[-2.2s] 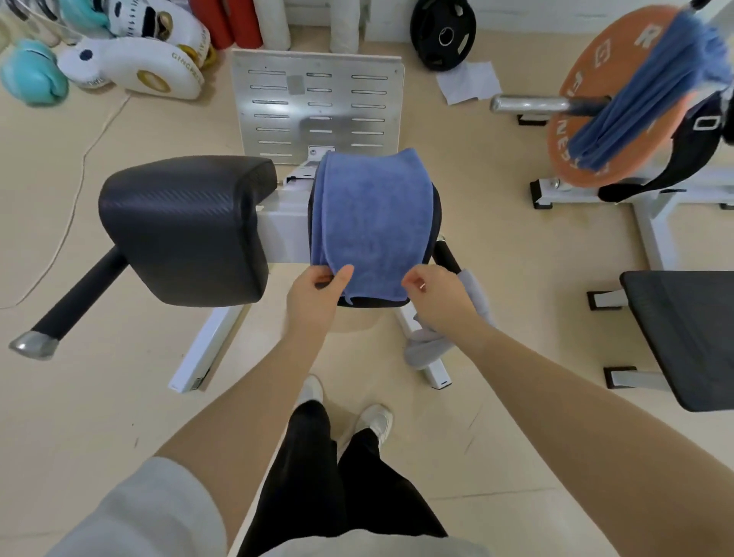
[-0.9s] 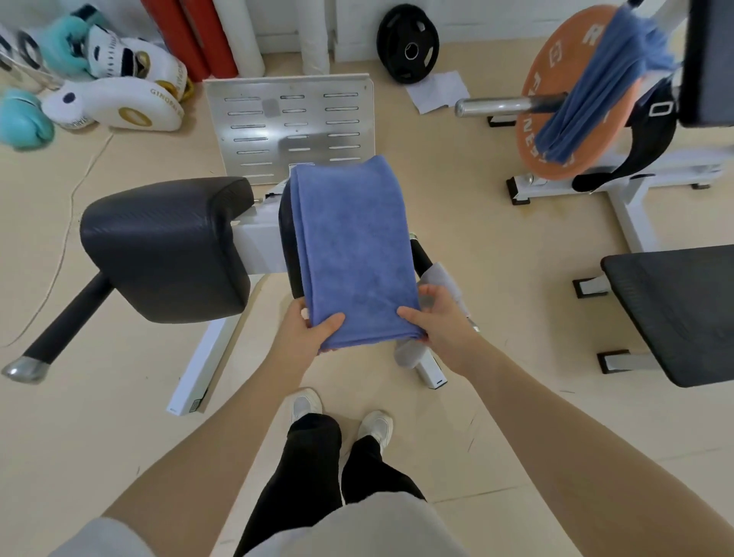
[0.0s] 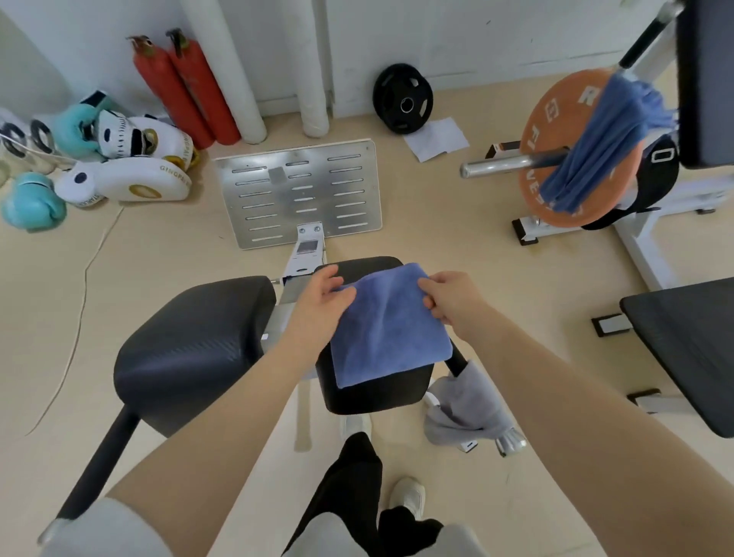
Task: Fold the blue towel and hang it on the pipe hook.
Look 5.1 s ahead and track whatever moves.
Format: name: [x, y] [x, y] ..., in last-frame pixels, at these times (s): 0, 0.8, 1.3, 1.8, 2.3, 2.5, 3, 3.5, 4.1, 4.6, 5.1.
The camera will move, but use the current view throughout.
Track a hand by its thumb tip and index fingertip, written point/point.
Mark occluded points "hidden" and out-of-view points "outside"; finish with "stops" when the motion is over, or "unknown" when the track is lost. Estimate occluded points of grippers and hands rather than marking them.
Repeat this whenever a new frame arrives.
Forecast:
blue towel: [388, 325] [385, 333] [473, 332] [647, 291] [546, 169] [503, 97] outside outside outside outside outside
left hand: [350, 288]/[337, 265] [396, 302]/[393, 275] [548, 318]/[574, 299] outside [647, 81]/[645, 66] outside outside outside outside outside outside
right hand: [422, 285]/[422, 294] [420, 327]/[435, 325] [572, 343]/[577, 337] outside [668, 70]/[657, 68] outside outside outside outside outside outside

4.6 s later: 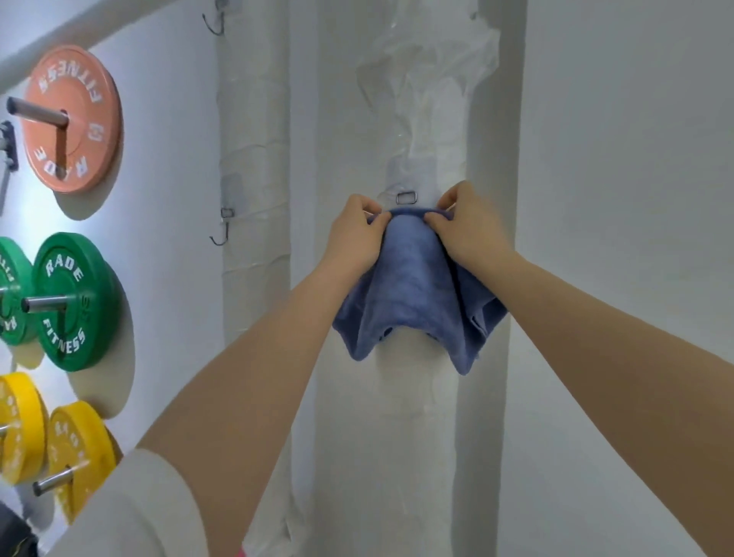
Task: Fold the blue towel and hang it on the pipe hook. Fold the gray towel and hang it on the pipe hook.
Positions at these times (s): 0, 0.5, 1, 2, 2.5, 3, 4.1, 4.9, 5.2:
blue towel: [413, 285] [414, 307] [414, 307] hidden hidden hidden hidden hidden hidden
left hand: [387, 211]/[383, 209] [345, 366]/[344, 338] outside unknown
right hand: [431, 207]/[438, 203] [407, 411]/[401, 358] outside unknown

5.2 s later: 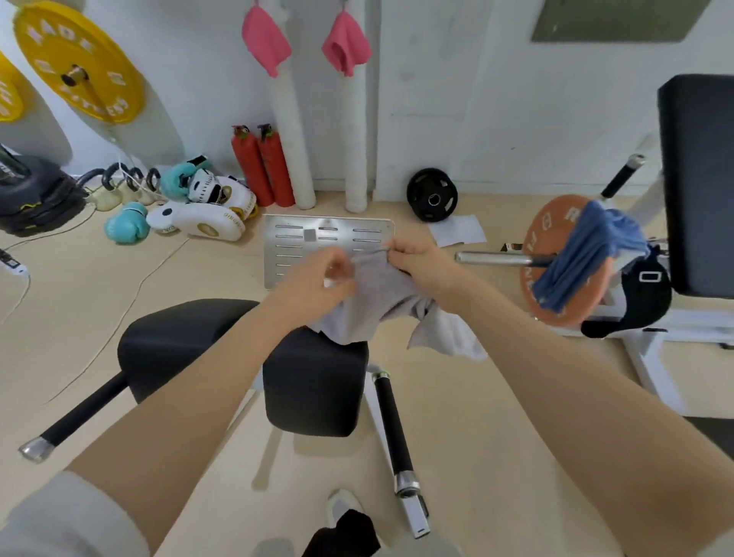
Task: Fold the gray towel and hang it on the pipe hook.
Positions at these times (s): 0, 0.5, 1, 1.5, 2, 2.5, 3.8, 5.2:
gray towel: [384, 299] [456, 410] [424, 333] [390, 315] [386, 280] [340, 344] [399, 377] [296, 386]
left hand: [356, 280]/[356, 267] [428, 380]/[427, 383] [357, 300]/[360, 324] [380, 232]/[398, 227] [376, 306]/[372, 299] [349, 291]/[334, 299] [363, 336]/[369, 353] [273, 285]/[288, 302]
right hand: [387, 262]/[378, 269] [495, 338]/[489, 337] [512, 285]/[530, 313] [421, 269]/[401, 239] [392, 250]/[385, 210] [398, 254]/[385, 242] [413, 317]/[427, 324] [275, 276]/[264, 288]

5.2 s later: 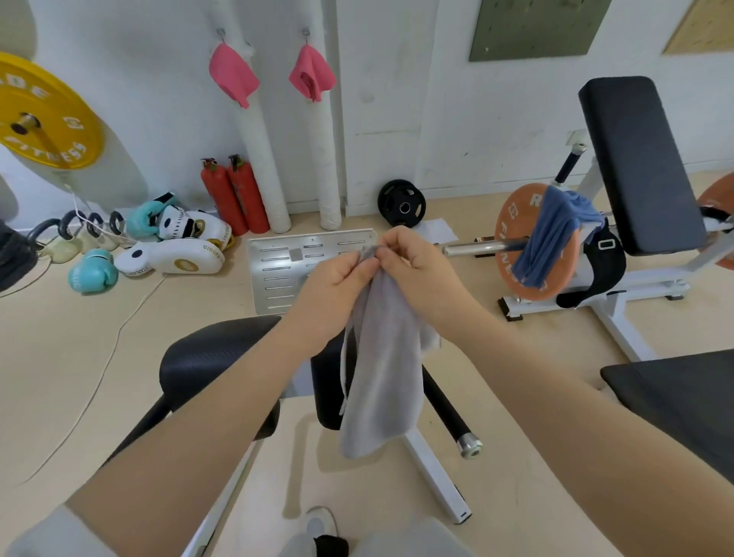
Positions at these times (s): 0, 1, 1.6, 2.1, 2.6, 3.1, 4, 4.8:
gray towel: [384, 356] [304, 288] [354, 188] [347, 326] [341, 308] [355, 265] [349, 271] [307, 283]
left hand: [377, 256]/[385, 272] [230, 195]/[244, 190] [269, 188]/[280, 185] [277, 332]/[287, 340] [294, 308]/[283, 313] [337, 248]/[347, 242] [326, 252]/[341, 242] [274, 252]/[290, 253]
right hand: [375, 249]/[373, 257] [394, 255]/[398, 271] [431, 192]/[442, 174] [418, 360]/[419, 357] [418, 319]/[414, 311] [365, 243]/[355, 225] [366, 265]/[361, 255] [368, 227]/[361, 249]

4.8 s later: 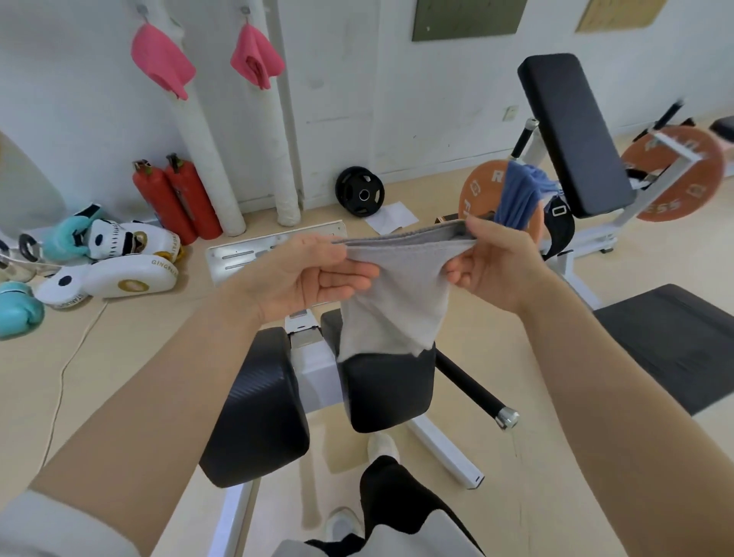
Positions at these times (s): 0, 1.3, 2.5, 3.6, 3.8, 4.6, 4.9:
gray towel: [396, 293] [375, 341] [375, 340] [386, 347] [380, 351] [375, 360] [382, 364]
left hand: [368, 264]/[374, 263] [327, 291]/[324, 282] [392, 357]/[409, 366] [386, 357]/[388, 360] [373, 364]/[375, 367] [347, 403]/[352, 411] [354, 405]/[361, 417]
right hand: [453, 224]/[442, 248] [379, 279]/[374, 275] [413, 375]/[399, 364] [396, 397]/[404, 410] [428, 391]/[419, 387] [405, 406]/[399, 409] [418, 413]/[426, 372]

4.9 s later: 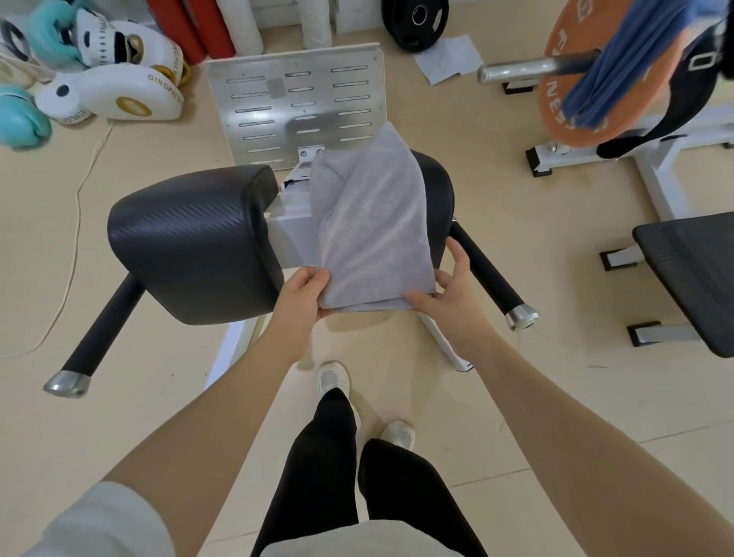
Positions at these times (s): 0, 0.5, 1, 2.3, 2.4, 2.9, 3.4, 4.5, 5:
gray towel: [373, 224] [365, 224] [357, 218] [361, 208] [362, 214] [368, 225] [367, 225] [368, 139] [368, 179]
left hand: [328, 268]/[332, 282] [318, 277]/[319, 288] [311, 181]/[320, 177] [331, 241]/[328, 261] [330, 262]/[327, 283] [332, 287]/[336, 299] [343, 280]/[338, 283] [298, 122]/[325, 114] [334, 142]/[318, 152]
right hand: [407, 291]/[431, 246] [439, 309]/[425, 310] [335, 162]/[341, 155] [408, 224]/[422, 236] [394, 265]/[412, 269] [422, 295]/[427, 299] [394, 290]/[395, 296] [421, 101]/[417, 105] [409, 154]/[420, 171]

